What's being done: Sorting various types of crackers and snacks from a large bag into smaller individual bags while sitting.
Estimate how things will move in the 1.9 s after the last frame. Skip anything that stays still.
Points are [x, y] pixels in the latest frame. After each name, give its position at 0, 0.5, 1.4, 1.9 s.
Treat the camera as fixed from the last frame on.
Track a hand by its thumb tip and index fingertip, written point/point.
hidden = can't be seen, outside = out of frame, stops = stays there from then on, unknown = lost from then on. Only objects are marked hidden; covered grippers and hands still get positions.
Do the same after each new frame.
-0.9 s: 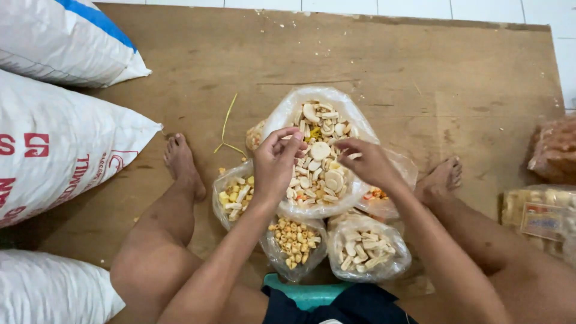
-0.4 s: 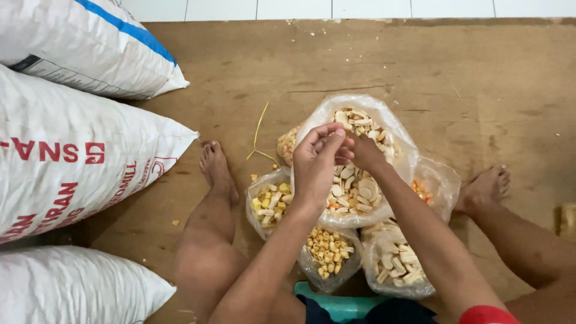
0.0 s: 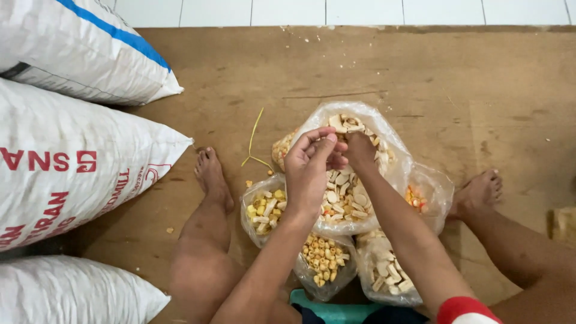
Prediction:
left hand: [332, 135]/[333, 130] [354, 175]/[354, 163] [362, 233]/[356, 221] [362, 245]/[356, 233]
right hand: [340, 143]/[343, 145] [347, 172]/[345, 178] [356, 144]/[352, 135] [353, 141]/[354, 140]

